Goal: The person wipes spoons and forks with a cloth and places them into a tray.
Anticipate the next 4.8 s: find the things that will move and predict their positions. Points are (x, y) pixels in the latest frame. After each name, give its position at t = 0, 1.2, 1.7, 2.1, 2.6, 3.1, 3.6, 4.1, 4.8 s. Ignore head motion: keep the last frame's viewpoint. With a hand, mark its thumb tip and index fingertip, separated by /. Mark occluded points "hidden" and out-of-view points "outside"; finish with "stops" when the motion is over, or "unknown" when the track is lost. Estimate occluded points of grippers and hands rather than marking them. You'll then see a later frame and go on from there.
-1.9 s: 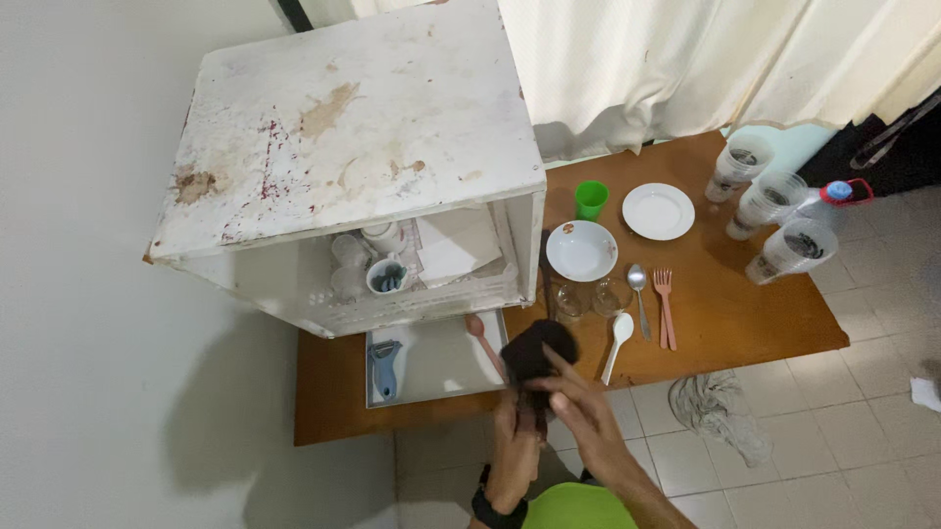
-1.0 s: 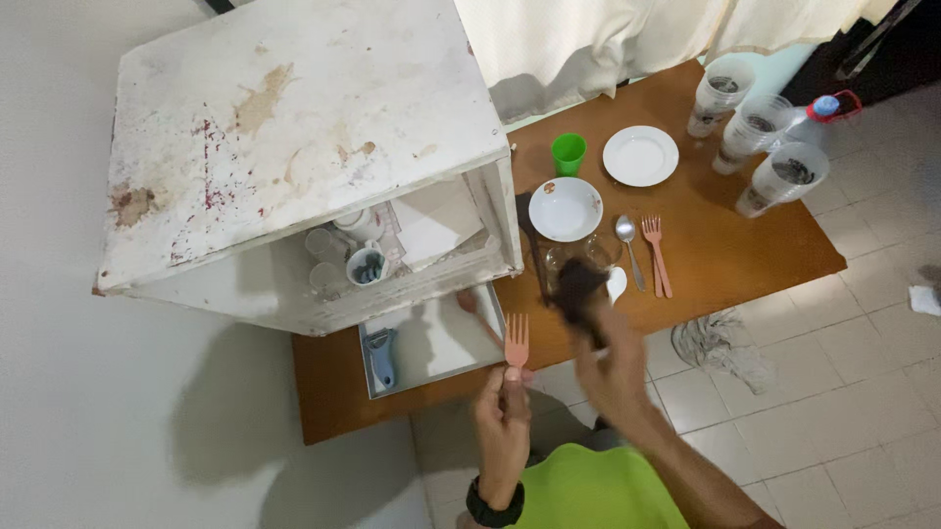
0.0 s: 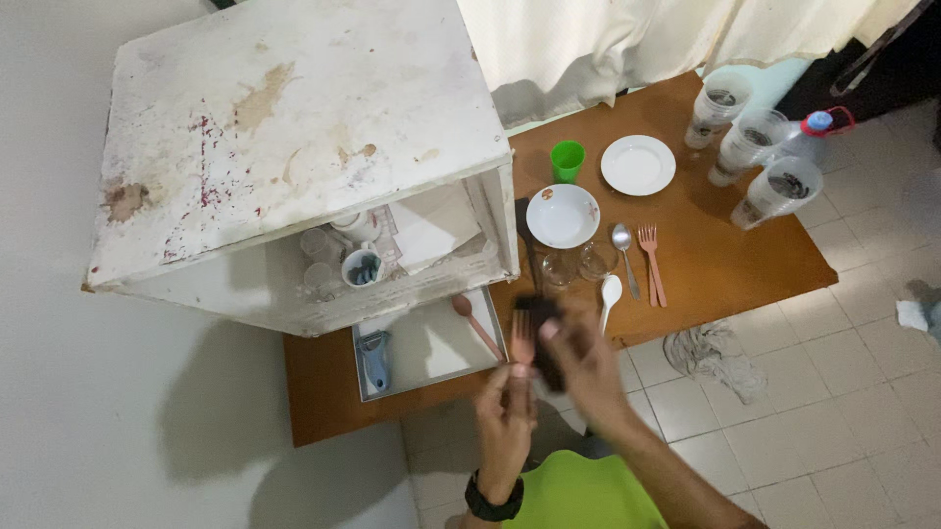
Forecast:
dark cloth: (541, 332) (542, 336) (524, 400) (527, 412) (552, 332) (569, 327) (545, 347) (548, 341) (561, 358)
pink plastic fork: (522, 357) (549, 306) (494, 343) (485, 346) (534, 361) (536, 363) (531, 356) (554, 316) (497, 380)
left hand: (523, 374)/(535, 377) (539, 384)/(552, 383) (490, 339)/(505, 330) (470, 333)/(490, 333) (541, 371)/(541, 401) (538, 371)/(549, 387) (534, 364)/(543, 383) (537, 385)/(552, 381) (491, 357)/(507, 359)
right hand: (559, 321)/(568, 299) (537, 337)/(529, 356) (520, 393)/(516, 376) (524, 410)/(521, 403) (551, 328)/(542, 347) (561, 317)/(548, 342) (540, 331)/(529, 351) (544, 333)/(525, 346) (540, 367)/(531, 364)

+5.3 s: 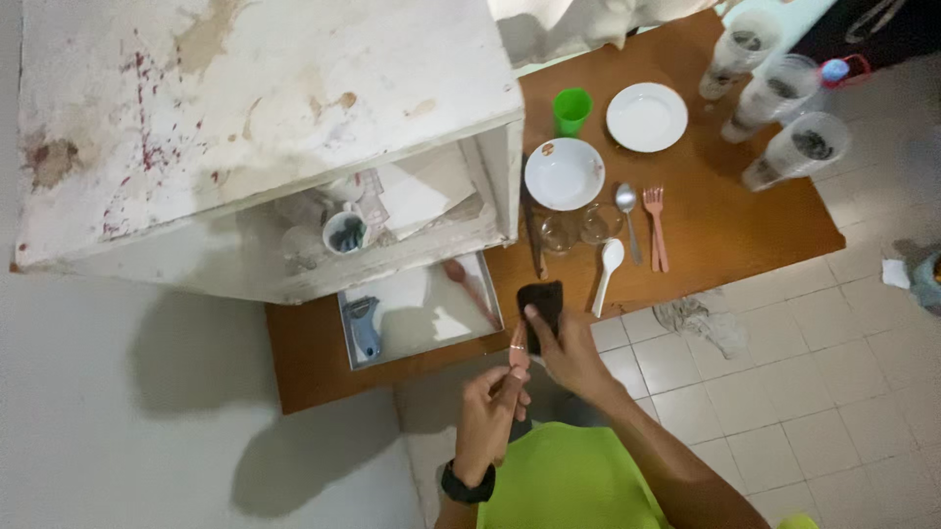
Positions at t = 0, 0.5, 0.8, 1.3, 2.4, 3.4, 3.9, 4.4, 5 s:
dark cloth: (540, 309) (520, 276) (532, 285) (532, 285) (532, 285) (532, 285) (532, 285) (523, 274) (512, 320)
pink plastic fork: (516, 372) (454, 358) (439, 316) (446, 303) (456, 301) stops
pink plastic fork: (659, 229) (659, 229) (659, 229) (659, 229) (659, 229) (672, 217) (610, 284) (487, 361) (459, 341)
left hand: (520, 371)/(529, 385) (446, 347)/(455, 345) (439, 310)/(452, 315) (444, 319)/(438, 307) (492, 323)/(490, 307) (632, 293)/(632, 287) (595, 299)/(593, 294) (478, 347)/(488, 348) (465, 339)/(483, 335)
right hand: (528, 318)/(531, 333) (502, 316)/(513, 301) (454, 343)/(449, 327) (470, 333)/(469, 319) (549, 312)/(554, 309) (669, 236)/(677, 234) (624, 308)/(623, 311) (521, 302)/(522, 265) (525, 318)/(520, 306)

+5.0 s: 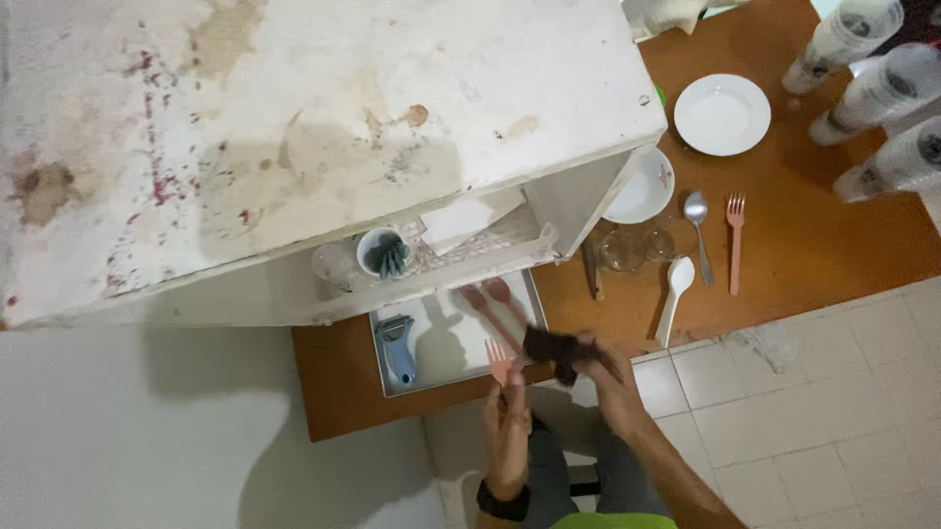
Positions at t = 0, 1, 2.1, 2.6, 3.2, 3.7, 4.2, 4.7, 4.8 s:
dark cloth: (557, 351) (589, 371) (663, 331) (666, 359) (643, 366) (671, 338) (616, 381) (620, 416) (597, 442)
pink plastic fork: (504, 382) hidden (594, 394) (592, 399) (612, 420) (594, 405) (626, 347) (606, 367) (565, 392)
left hand: (511, 380)/(529, 373) (607, 423)/(618, 432) (604, 420)/(625, 428) (601, 426)/(621, 430) (620, 440)/(638, 448) (603, 430)/(621, 436) (614, 435)/(633, 441) (565, 426)/(563, 398) (570, 413)/(575, 388)
right hand: (578, 358)/(572, 341) (612, 396)/(630, 374) (694, 373)/(696, 344) (677, 387)/(691, 343) (667, 387)/(662, 353) (686, 354)/(666, 331) (626, 401)/(607, 392) (625, 430)/(611, 405) (610, 462)/(600, 436)

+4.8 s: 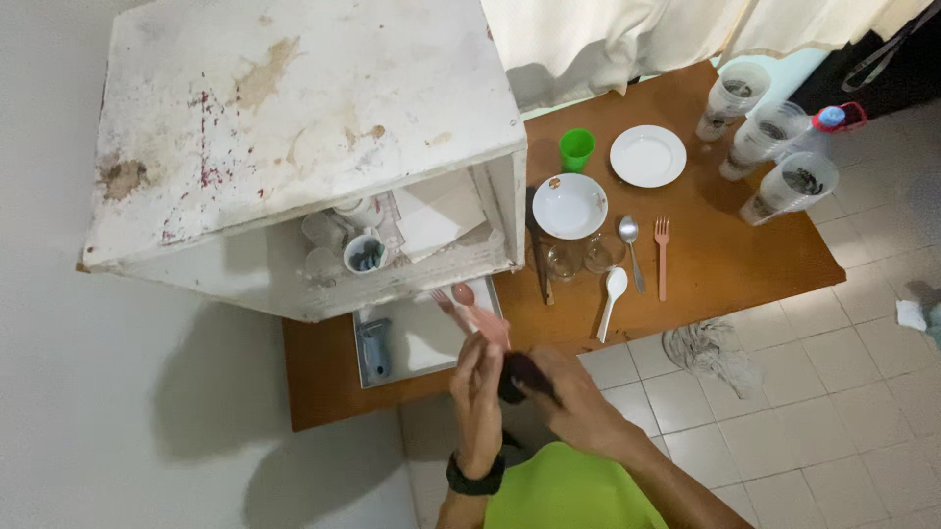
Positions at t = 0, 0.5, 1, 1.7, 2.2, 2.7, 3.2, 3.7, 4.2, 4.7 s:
dark cloth: (522, 378) (520, 418) (562, 318) (539, 346) (533, 346) (548, 364) (527, 331) (537, 311) stops
pink plastic fork: (501, 345) (480, 345) (547, 358) (544, 324) (542, 301) (483, 360) (507, 397) (457, 365) (461, 325) (462, 324)
left hand: (495, 348)/(503, 333) (470, 332)/(486, 331) (544, 366)/(555, 383) (539, 365)/(553, 380) (540, 382)/(541, 386) (474, 338)/(493, 340) (508, 396)/(520, 411) (443, 351)/(454, 352) (457, 331)/(461, 330) (460, 332)/(456, 324)
right hand: (531, 392)/(524, 373) (518, 413)/(503, 391) (558, 323)/(551, 328) (534, 345)/(520, 345) (528, 349)/(521, 346) (542, 363)/(535, 352) (519, 335)/(519, 333) (481, 352)/(483, 340) (471, 350)/(471, 342) (477, 344)/(479, 337)

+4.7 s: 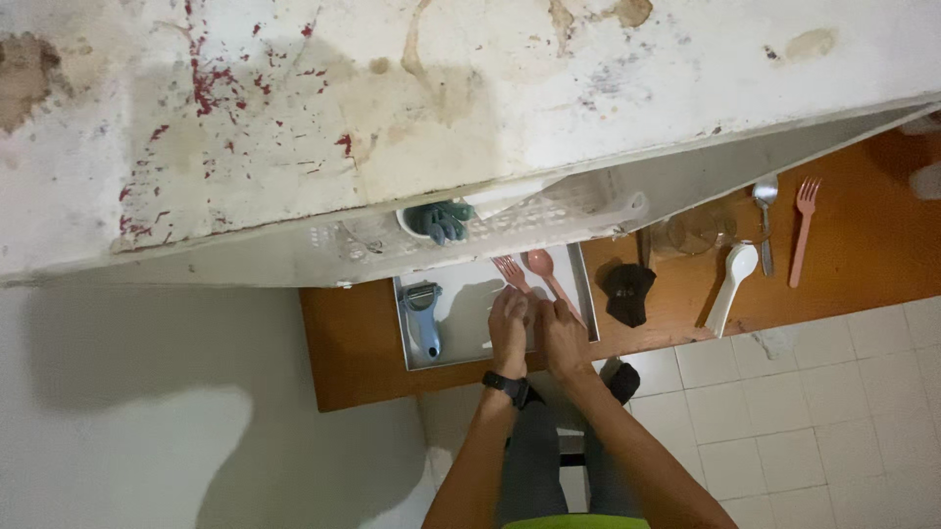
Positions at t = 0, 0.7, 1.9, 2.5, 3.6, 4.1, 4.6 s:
dark cloth: (628, 292) (628, 292) (628, 292) (627, 283) (638, 392) (652, 364) (619, 403)
pink plastic fork: (803, 232) (803, 232) (836, 265) (606, 364) (617, 409) (571, 397) (606, 430)
left hand: (520, 303)/(510, 288) (523, 316)/(517, 294) (763, 325)/(748, 316) (602, 359)/(600, 350) (631, 410)/(602, 440) (591, 396)/(597, 402) (638, 434)/(652, 420)
right hand: (539, 318)/(543, 310) (559, 341)/(570, 312) (806, 278)/(809, 283) (641, 315)/(648, 294) (676, 436)/(690, 406) (743, 381)/(746, 397) (681, 507)/(694, 492)

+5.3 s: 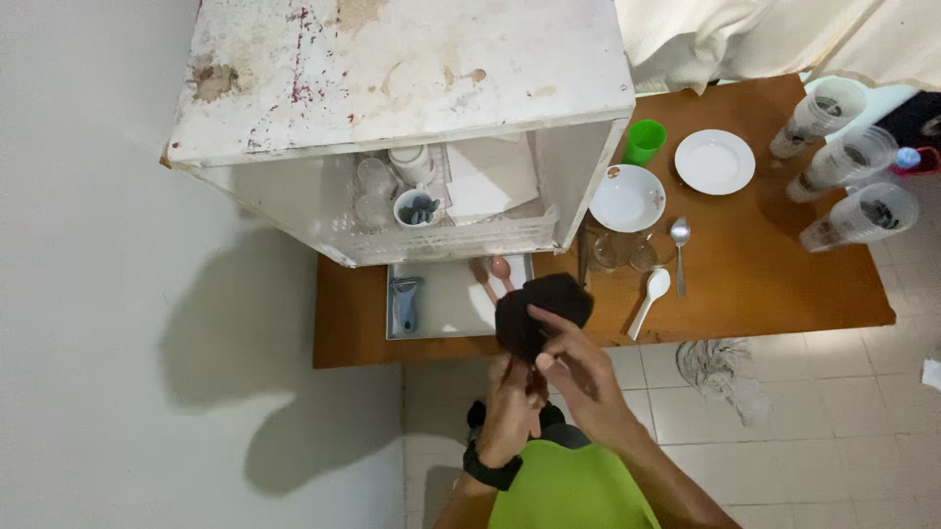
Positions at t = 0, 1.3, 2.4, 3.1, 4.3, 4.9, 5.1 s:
dark cloth: (541, 313) (546, 291) (548, 331) (534, 335) (520, 378) (549, 312) (548, 309)
pink plastic fork: hidden (476, 342) hidden (539, 302) (493, 327) (532, 351) (533, 348)
left hand: (523, 346)/(536, 375) (470, 357)/(486, 367) (535, 372)/(546, 389) (528, 363)/(542, 373) (476, 312)/(498, 312) (535, 352)/(539, 374) (532, 351)/(545, 370)
right hand: (542, 361)/(545, 357) (559, 320)/(566, 305) (536, 344)/(537, 330) (522, 356)/(533, 355) (514, 392)/(524, 382) (538, 335)/(543, 331) (548, 330)/(547, 317)

